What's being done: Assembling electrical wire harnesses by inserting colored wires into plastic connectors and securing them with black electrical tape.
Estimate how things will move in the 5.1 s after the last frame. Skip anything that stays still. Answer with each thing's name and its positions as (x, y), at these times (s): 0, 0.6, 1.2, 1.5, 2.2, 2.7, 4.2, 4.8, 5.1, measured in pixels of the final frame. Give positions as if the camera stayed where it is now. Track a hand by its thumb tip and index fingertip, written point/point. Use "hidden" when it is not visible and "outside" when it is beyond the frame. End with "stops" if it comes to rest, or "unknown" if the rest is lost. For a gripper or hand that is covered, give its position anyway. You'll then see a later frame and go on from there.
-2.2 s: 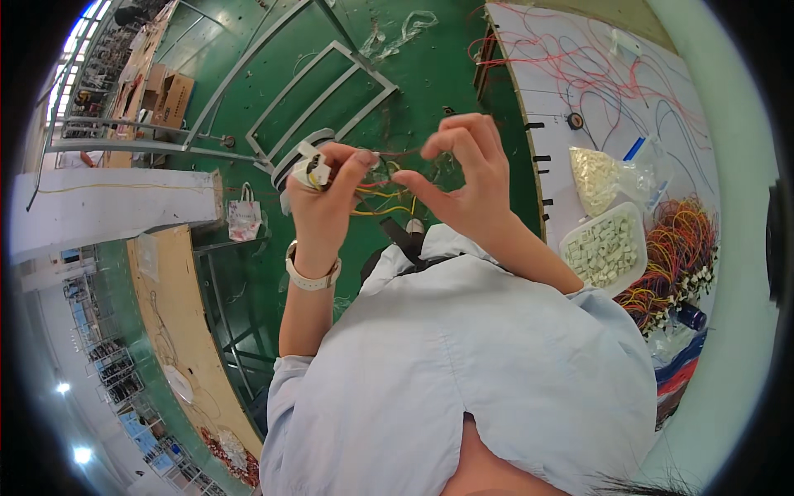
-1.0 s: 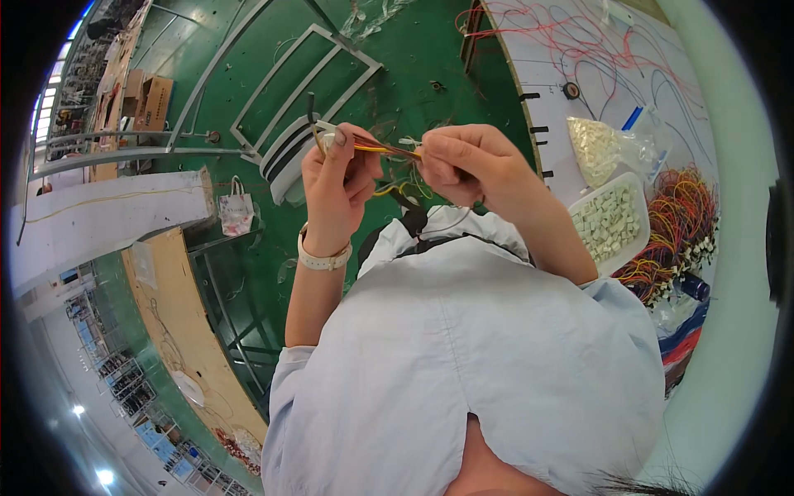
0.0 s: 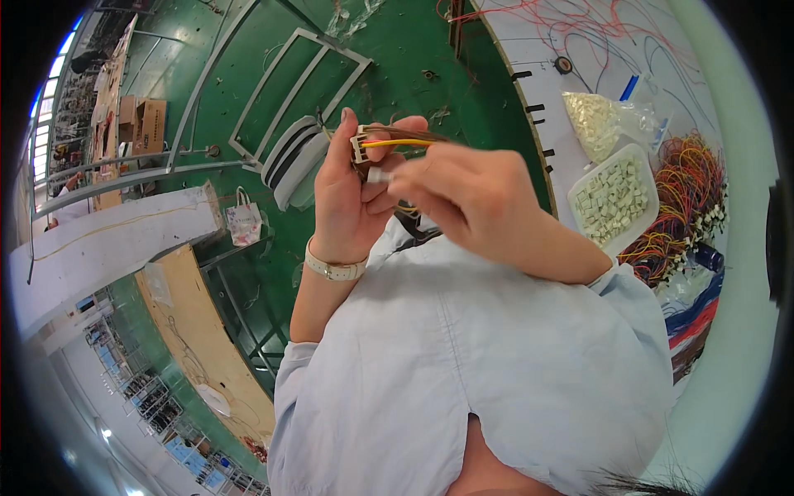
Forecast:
multicolored wire harness with white connectors: (390, 139) (382, 136) (395, 147) (397, 150) (396, 145) (407, 163) (489, 158) (505, 160) (521, 161)
left hand: (339, 115)/(376, 147) (348, 119)/(403, 127) (380, 129)/(391, 153) (384, 129)/(391, 157) (356, 123)/(389, 159) (384, 133)/(409, 158) (456, 129)/(439, 163) (465, 95)/(461, 126) (487, 111)/(483, 137)
right hand: (406, 195)/(408, 181) (429, 174)/(436, 169) (450, 161)/(462, 162) (447, 159)/(456, 152) (414, 163)/(419, 157) (421, 186)/(416, 180) (572, 150)/(568, 149) (644, 116)/(643, 114) (632, 91)/(633, 89)

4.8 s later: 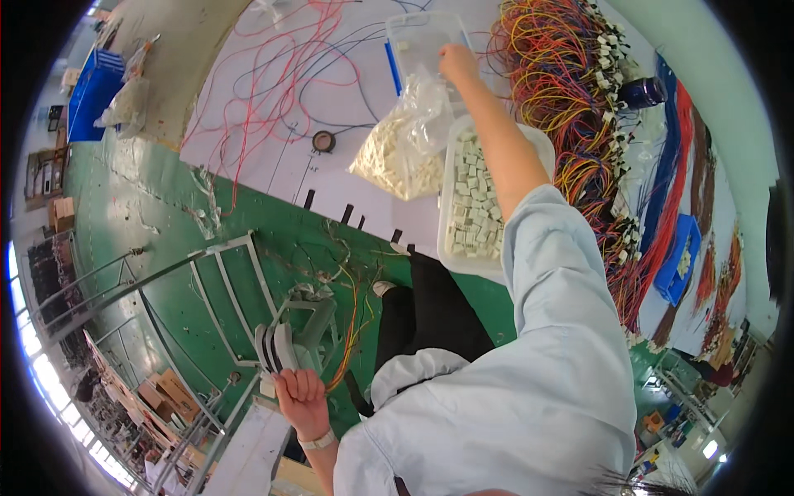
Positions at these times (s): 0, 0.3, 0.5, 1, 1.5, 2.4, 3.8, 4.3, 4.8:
multicolored wire harness with white connectors: (344, 362) (355, 344) (352, 333) (319, 335) (309, 345) (260, 322) (304, 406) (290, 448) (282, 452)
small white plastic connector: hidden hidden (420, 17) (271, 318) (287, 343) (219, 317) (315, 392) (289, 436) (286, 441)
long red wire: hidden hidden hidden (192, 221) (240, 190) (155, 200) (282, 363) (282, 445) (296, 450)
left hand: (273, 373)/(294, 394) (295, 358)/(312, 379) (299, 341)/(312, 359) (270, 323)/(280, 314) (280, 350)/(288, 339) (214, 318)/(218, 306) (310, 399)/(317, 387) (279, 440)/(289, 432) (278, 442)/(293, 444)
right hand: (439, 58)/(436, 55) (405, 48)/(405, 44) (415, 28)/(415, 17) (288, 313)/(274, 304) (238, 220)/(232, 212) (163, 180)/(168, 181) (245, 299)/(253, 316) (294, 448)/(286, 450) (300, 449)/(290, 456)

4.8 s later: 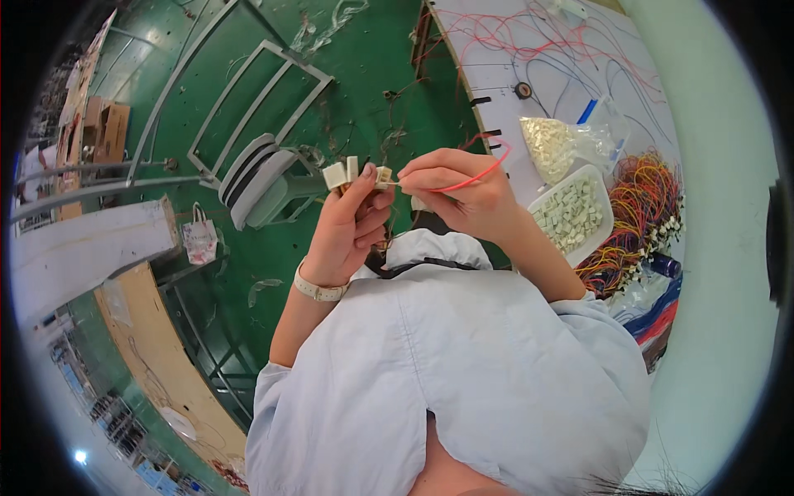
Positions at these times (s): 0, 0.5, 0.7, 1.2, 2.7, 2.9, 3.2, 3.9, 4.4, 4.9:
multicolored wire harness with white connectors: (342, 186) (411, 221) (431, 196) (440, 175) (422, 203) (352, 223) (390, 217) (283, 168) (312, 208) (327, 221)
small white plastic connector: (383, 176) (396, 158) (411, 139) (411, 129) (404, 156) (330, 181) (390, 167) (206, 130) (270, 153) (290, 174)
long red wire: (484, 171) (486, 153) (493, 127) (485, 98) (459, 130) (374, 158) (421, 126) (292, 143) (324, 110) (363, 129)
long blue wire: hidden hidden (596, 67) (542, 78) (555, 134) (497, 154) (476, 133) (318, 202) (254, 270) (248, 219)
left hand: (369, 168)/(381, 187) (390, 153)/(399, 166) (400, 130)/(410, 139) (397, 120)/(413, 131) (399, 154)/(404, 163) (329, 175)/(337, 181) (380, 162)/(392, 169) (201, 134)/(218, 126) (251, 159)/(279, 152) (272, 176)/(298, 168)
right hand: (418, 190)/(414, 181) (422, 178)/(426, 174) (445, 160)/(442, 150) (503, 66)/(507, 68) (569, 141)/(563, 143) (634, 150)/(631, 158) (441, 181)/(438, 199) (519, 307)/(526, 315) (376, 165)/(352, 143) (343, 138)/(326, 139)

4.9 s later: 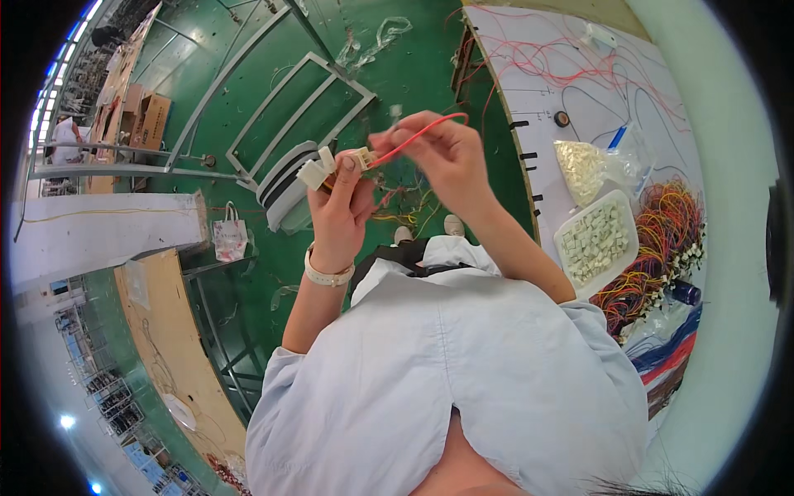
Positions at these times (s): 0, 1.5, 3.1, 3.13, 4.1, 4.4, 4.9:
multicolored wire harness with white connectors: (387, 206) (388, 223) (385, 212) (386, 212) (401, 202) (397, 208) (385, 236)
small white plastic connector: (357, 159) (350, 154) (379, 167) (381, 167) (388, 170) (371, 154) (408, 207)
long red wire: (428, 126) (400, 155) (427, 151) (428, 153) (429, 166) (419, 149) (444, 159)
long blue wire: (391, 130) (387, 151) (425, 155) (426, 156) (421, 168) (413, 148) (442, 190)
left hand: (341, 158)/(365, 155) (337, 151)/(358, 167) (358, 160)/(393, 157) (363, 160)/(399, 157) (376, 163)/(396, 166) (361, 153)/(379, 155) (410, 209)/(407, 196)
right hand: (412, 131)/(395, 131) (414, 199)/(421, 185) (414, 188)/(409, 201) (415, 186)/(410, 199) (468, 221)/(467, 211) (509, 218)/(517, 226) (438, 224)/(417, 201)

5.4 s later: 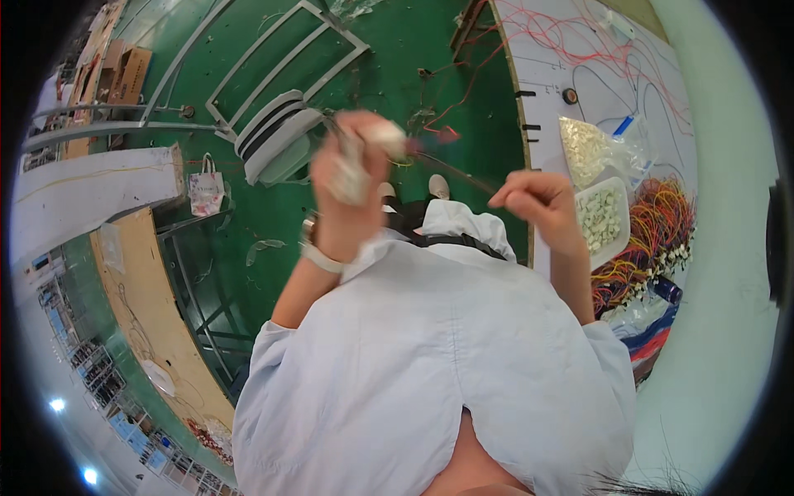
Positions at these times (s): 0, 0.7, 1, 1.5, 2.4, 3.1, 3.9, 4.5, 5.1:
multicolored wire harness with white connectors: (352, 180) (309, 154) (297, 147) (292, 141) (392, 205) (383, 179) (380, 193) (380, 150) (375, 150)
small white plastic connector: (387, 136) (271, 76) (245, 89) (227, 104) (394, 117) (432, 171) (435, 181) (428, 149) (425, 157)
long red wire: (437, 133) (347, 72) (323, 79) (312, 87) (434, 126) (463, 153) (462, 160) (464, 145) (467, 132)
long blue wire: (428, 141) (338, 75) (304, 73) (266, 80) (443, 124) (455, 179) hidden hidden hidden
left hand: (380, 143)/(390, 130) (269, 74)/(276, 77) (238, 87)/(248, 89) (227, 99)/(234, 101) (382, 114)/(402, 119) (418, 165)/(440, 170) (429, 177)/(442, 172) (418, 144)/(434, 144) (418, 143)/(428, 159)
right hand: (510, 197)/(502, 198) (675, 245)/(655, 247) (720, 261)/(696, 267) (708, 272)/(694, 278) (492, 169)/(494, 152) (469, 175)/(485, 184) (462, 184)/(474, 186) (451, 155)/(459, 153) (454, 165)/(458, 169)

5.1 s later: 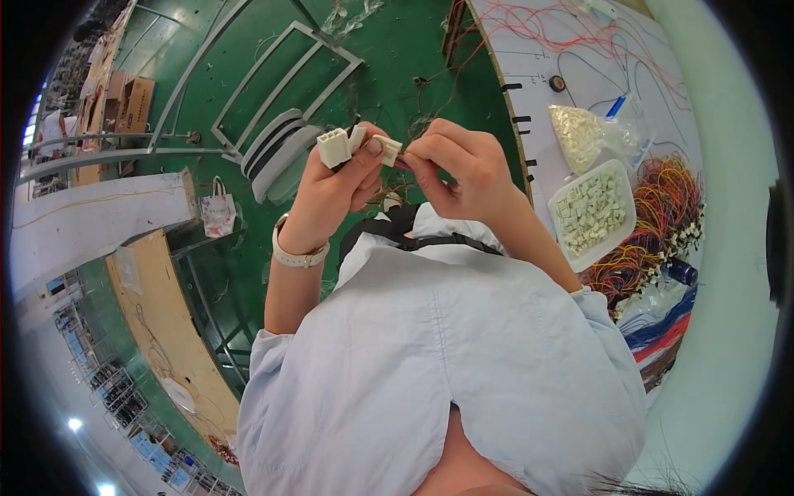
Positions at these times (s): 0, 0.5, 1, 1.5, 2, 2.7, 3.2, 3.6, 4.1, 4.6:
multicolored wire harness with white connectors: (340, 149) (349, 172) (352, 156) (359, 145) (363, 150) (268, 164) (263, 158) (350, 176) (380, 188) (407, 162)
small white plastic connector: (386, 150) (341, 116) (352, 109) (357, 97) (358, 104) (187, 143) (199, 122) (330, 101) (388, 111) (413, 113)
long red wire: (422, 122) (406, 102) (411, 101) (415, 88) (405, 96) (314, 119) (289, 90) (384, 118) (419, 130) (440, 127)
long blue wire: hidden (400, 105) (405, 105) (419, 87) (402, 93) (245, 113) (260, 101) (374, 111) (422, 124) (439, 120)
left hand: (376, 137)/(390, 152) (327, 110)/(354, 112) (329, 105)/(364, 105) (340, 98)/(367, 96) (342, 102)/(368, 96) (178, 147)/(188, 147) (190, 123)/(203, 127) (311, 92)/(332, 101) (368, 98)/(394, 112) (407, 116)/(414, 113)
right hand: (417, 155)/(418, 156) (383, 176)/(391, 171) (376, 164)/(381, 153) (394, 145)/(388, 141) (389, 151)/(391, 144) (668, 193)/(663, 210) (707, 208)/(701, 218) (534, 110)/(522, 102) (435, 106)/(433, 101) (449, 111)/(455, 110)

